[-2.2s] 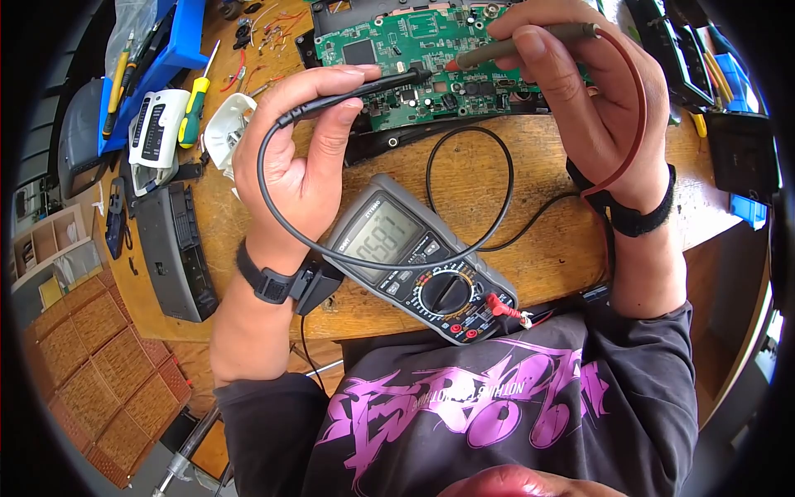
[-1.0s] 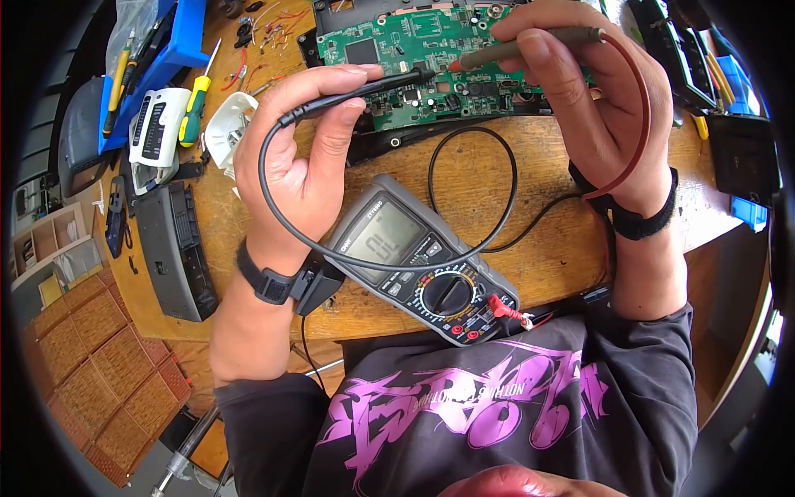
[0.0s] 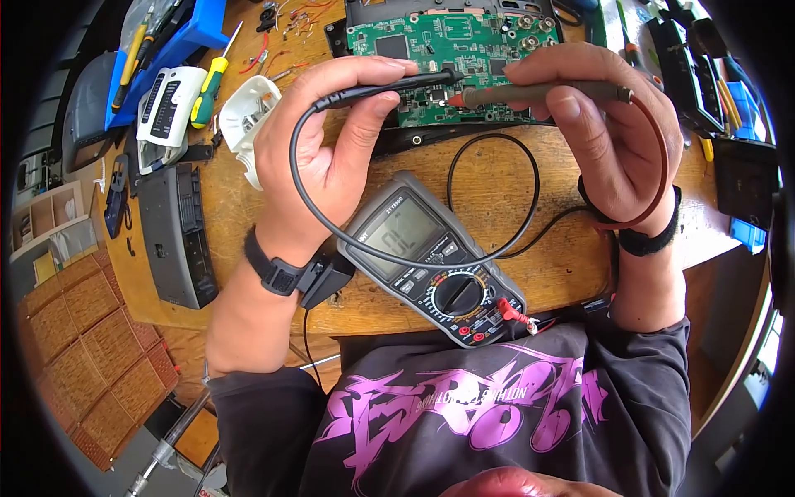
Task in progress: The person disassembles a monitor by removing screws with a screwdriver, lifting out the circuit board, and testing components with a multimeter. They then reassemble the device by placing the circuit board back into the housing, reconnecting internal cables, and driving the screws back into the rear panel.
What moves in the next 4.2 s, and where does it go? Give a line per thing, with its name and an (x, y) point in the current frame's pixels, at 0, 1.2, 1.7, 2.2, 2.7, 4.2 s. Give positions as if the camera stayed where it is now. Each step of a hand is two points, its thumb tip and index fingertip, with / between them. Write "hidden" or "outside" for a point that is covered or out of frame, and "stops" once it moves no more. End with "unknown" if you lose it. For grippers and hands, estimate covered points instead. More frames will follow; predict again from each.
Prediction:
black multimeter probe: (388, 87) (340, 82) (335, 84) (335, 85) (332, 83) (306, 90)
left hand: (394, 93)/(383, 66) (341, 87)/(336, 50) (336, 88)/(333, 50) (337, 88)/(333, 48) (332, 88)/(337, 57) (301, 92)/(308, 50)

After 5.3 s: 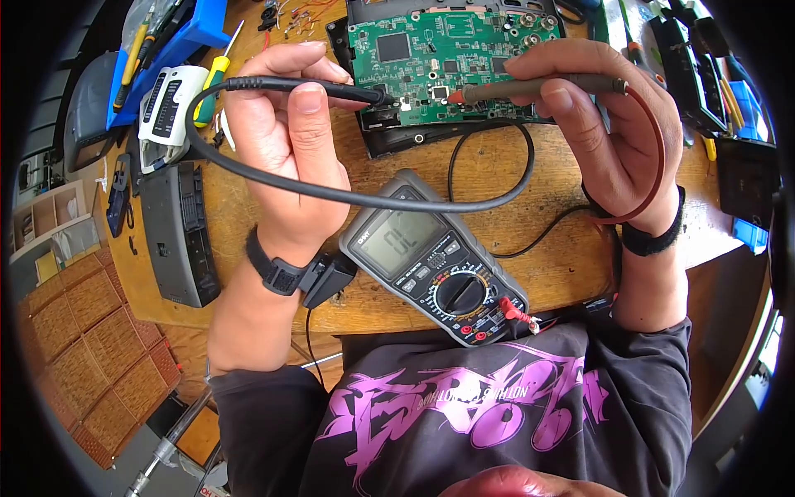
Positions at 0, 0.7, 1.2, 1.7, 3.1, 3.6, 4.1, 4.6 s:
red and gray multimeter probe: hidden (536, 87) (533, 95) (501, 104) (499, 104) (500, 105) (501, 86) (500, 84)
left hand: (310, 90)/(312, 49) (322, 87)/(325, 48) stops

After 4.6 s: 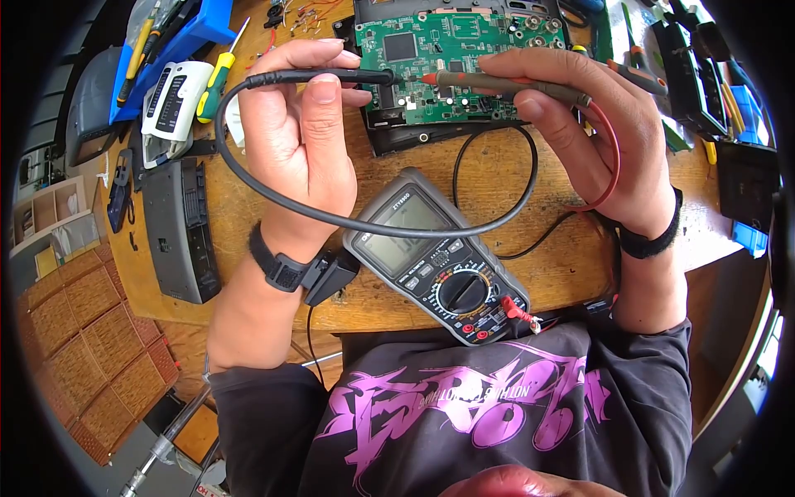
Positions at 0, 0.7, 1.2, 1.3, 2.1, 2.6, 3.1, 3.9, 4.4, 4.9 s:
left hand: (320, 78)/(321, 42) (323, 77)/(327, 44) (323, 77)/(333, 46) (323, 77)/(334, 46) (331, 80)/(341, 52) (330, 80)/(344, 54) (332, 80)/(345, 54) stops

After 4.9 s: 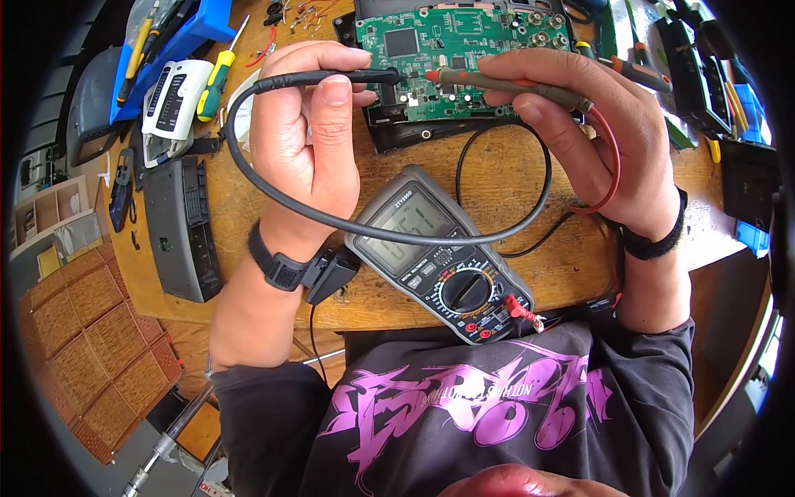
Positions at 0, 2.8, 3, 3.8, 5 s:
red and gray multimeter probe: (511, 86) (508, 89) (540, 75) (670, 35) (618, 26)

